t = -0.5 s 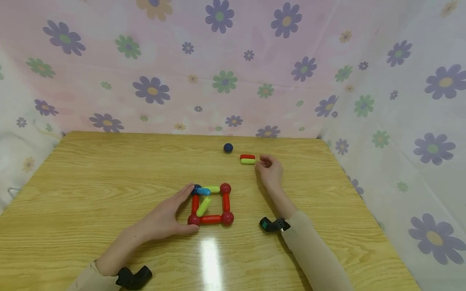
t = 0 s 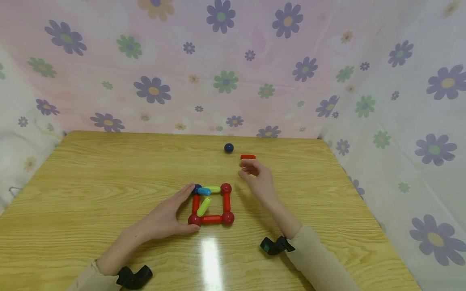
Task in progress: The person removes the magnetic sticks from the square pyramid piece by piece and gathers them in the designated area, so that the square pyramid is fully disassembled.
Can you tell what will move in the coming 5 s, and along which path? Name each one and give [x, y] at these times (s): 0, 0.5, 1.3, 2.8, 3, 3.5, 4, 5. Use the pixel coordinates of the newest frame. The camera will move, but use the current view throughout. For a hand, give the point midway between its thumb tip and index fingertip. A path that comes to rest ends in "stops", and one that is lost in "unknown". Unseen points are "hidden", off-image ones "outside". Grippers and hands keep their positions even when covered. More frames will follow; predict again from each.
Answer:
yellow-green magnetic stick: [204, 207] [204, 207] [204, 207] [208, 209] [208, 210] [208, 211] [208, 212] [215, 204]
right hand: [244, 167] [227, 179] [218, 192] [210, 209] [208, 212] [205, 217] [204, 218] [210, 208]

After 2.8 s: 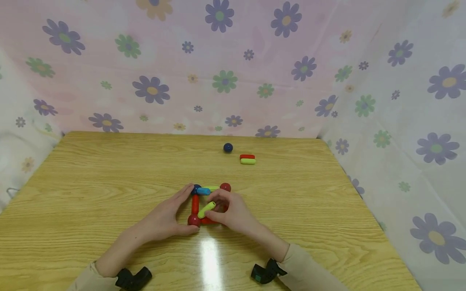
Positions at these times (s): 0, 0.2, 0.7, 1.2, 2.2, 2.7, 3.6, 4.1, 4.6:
yellow-green magnetic stick: [207, 209] [207, 210] [207, 211] [207, 212] [214, 204] [219, 198] [234, 182] [242, 172] [247, 168]
right hand: [209, 209] [207, 212] [205, 217] [203, 218] [209, 208] [215, 202] [235, 182] [245, 172] [251, 168]

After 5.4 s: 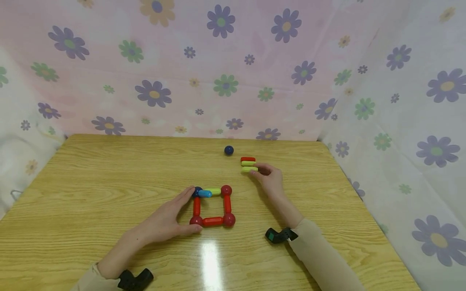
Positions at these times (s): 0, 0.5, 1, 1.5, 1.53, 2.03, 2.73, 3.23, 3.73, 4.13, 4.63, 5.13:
right hand: [256, 169] [256, 169] [258, 168] [259, 167] [259, 167] [260, 167] [244, 174] [213, 189] [203, 193] [203, 194] [206, 193] [207, 193]

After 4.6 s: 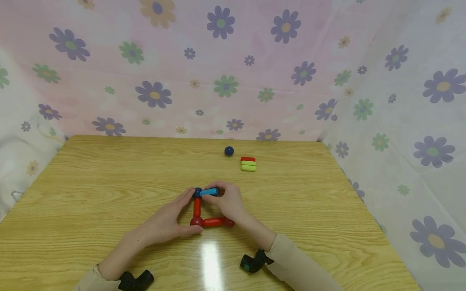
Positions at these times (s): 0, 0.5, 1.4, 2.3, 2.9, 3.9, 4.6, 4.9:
light blue magnetic stick: [209, 192] [209, 192] [221, 187] [234, 184] [244, 178] [250, 174] stops
right hand: [206, 194] [207, 194] [224, 187] [239, 183] [249, 178] [256, 173] stops

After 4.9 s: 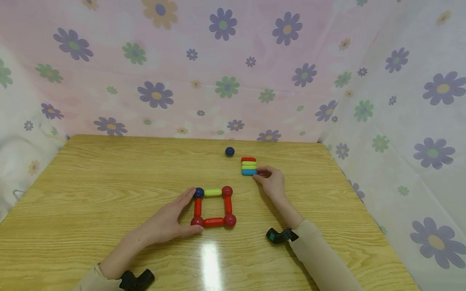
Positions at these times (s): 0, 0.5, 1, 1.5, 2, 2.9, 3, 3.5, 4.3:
dark red magnetic ball: [230, 221] [230, 221] [230, 221] [230, 221] [228, 216] [229, 216] [229, 216] [230, 218] [233, 212]
right hand: [259, 173] [261, 172] [246, 186] [232, 210] [227, 221] [226, 220] [227, 220] [227, 222] [230, 216]

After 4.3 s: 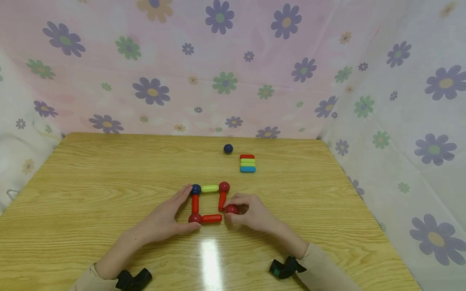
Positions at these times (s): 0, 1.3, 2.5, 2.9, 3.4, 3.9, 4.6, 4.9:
dark red magnetic ball: [232, 210] [232, 187] [214, 156] [212, 156] [212, 153] stops
right hand: [229, 214] [232, 188] [217, 155] [214, 155] [214, 152] [215, 151] [216, 151] [219, 152]

